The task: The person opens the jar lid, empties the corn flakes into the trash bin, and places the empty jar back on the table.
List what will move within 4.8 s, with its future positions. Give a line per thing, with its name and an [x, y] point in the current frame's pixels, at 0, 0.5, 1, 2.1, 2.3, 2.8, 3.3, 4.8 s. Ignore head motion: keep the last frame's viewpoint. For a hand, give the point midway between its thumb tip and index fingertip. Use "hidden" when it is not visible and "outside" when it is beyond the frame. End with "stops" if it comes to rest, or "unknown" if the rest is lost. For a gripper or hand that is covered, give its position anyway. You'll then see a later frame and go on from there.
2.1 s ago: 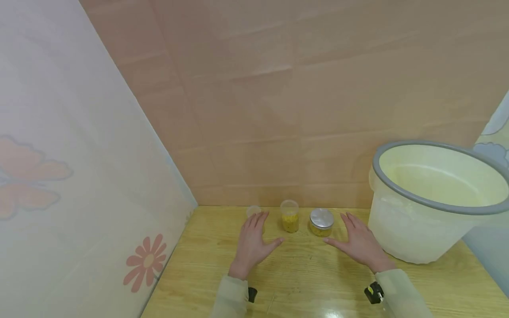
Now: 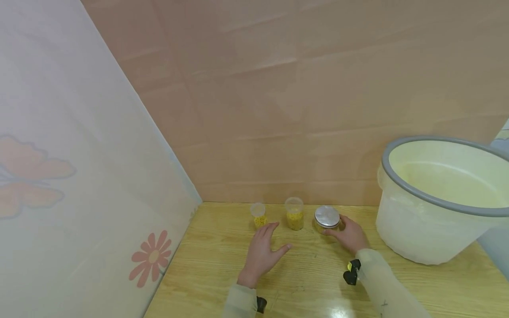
wide clear plastic jar: [326, 228] [326, 228] [323, 228] [309, 254] [308, 258] [310, 265] hidden hidden
round silver metal lid: [327, 216] [326, 216] [322, 216] [308, 239] [304, 245] [304, 251] [307, 254] [306, 247]
left hand: [288, 236] [289, 235] [291, 232] [315, 244] [317, 251] [319, 257] [322, 260] [321, 251]
right hand: [337, 225] [336, 225] [331, 224] [313, 249] [309, 254] [306, 263] [306, 265] [307, 260]

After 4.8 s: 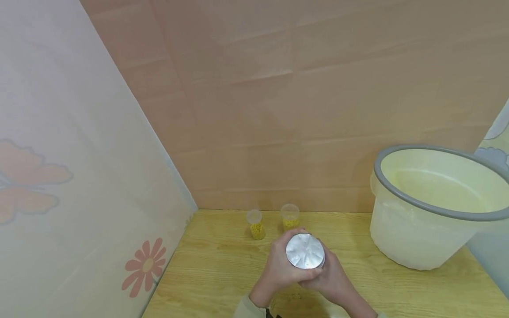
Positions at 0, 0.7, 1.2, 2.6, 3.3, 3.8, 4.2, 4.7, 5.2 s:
round silver metal lid: [305, 251] [303, 249] [305, 246] [315, 240] [307, 247] [307, 248] [314, 245] stops
left hand: [318, 255] [317, 251] [318, 248] [311, 243] [320, 249] [321, 251] [317, 250] [314, 253] [313, 249]
right hand: [305, 265] [303, 261] [303, 259] [314, 250] [306, 262] [306, 262] [312, 256] stops

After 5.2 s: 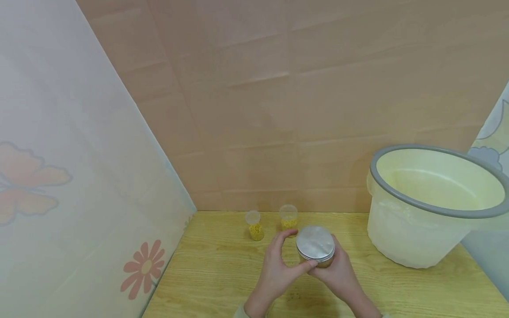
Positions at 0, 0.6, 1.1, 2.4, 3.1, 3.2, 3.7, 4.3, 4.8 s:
wide clear plastic jar: [316, 257] [311, 261] hidden [313, 264] [309, 265] [308, 265] [316, 264] stops
round silver metal lid: [315, 243] [309, 247] [307, 250] [313, 249] [307, 253] [308, 252] [315, 249] [311, 250] [305, 254]
left hand: [312, 248] [316, 250] [321, 255] [315, 254] [320, 257] [320, 257] [313, 254] [314, 255] [318, 258]
right hand: [314, 253] [308, 258] [306, 264] [312, 260] [306, 267] [308, 265] [313, 260] [311, 263] [305, 269]

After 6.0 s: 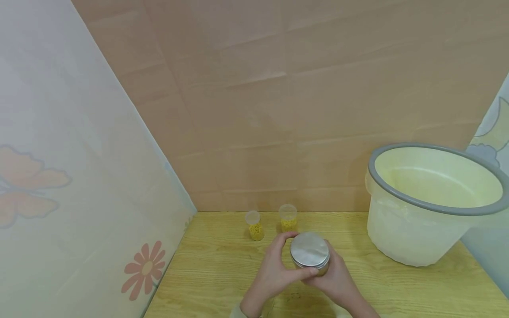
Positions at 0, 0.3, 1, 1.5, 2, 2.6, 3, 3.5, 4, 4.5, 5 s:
wide clear plastic jar: [310, 265] [307, 264] [311, 265] [310, 265] [309, 265] [311, 264] [312, 264] [316, 258] [324, 254] [342, 242] [373, 227]
round silver metal lid: [309, 250] [306, 251] [309, 250] [308, 251] [303, 255] [303, 254] [296, 250] [288, 244] [289, 244] [289, 246] [288, 249]
left hand: [313, 254] [316, 254] [312, 255] [311, 253] [317, 259] [318, 259] [310, 250] [299, 245] [295, 247] stops
right hand: [309, 262] [306, 264] [310, 262] [308, 263] [304, 270] [303, 269] [304, 268] [315, 263] [322, 257] [342, 244] [373, 229]

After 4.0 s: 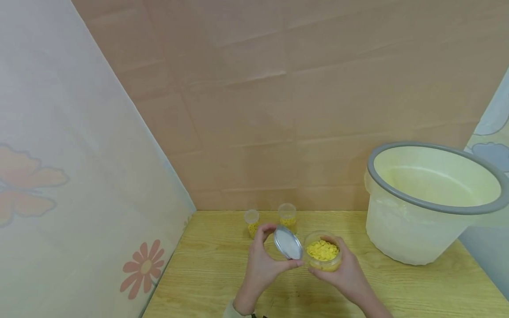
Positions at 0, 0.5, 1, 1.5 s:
wide clear plastic jar: [323, 253] [341, 241] [371, 226] [401, 216]
right hand: [321, 256] [341, 243] [372, 228] [402, 217]

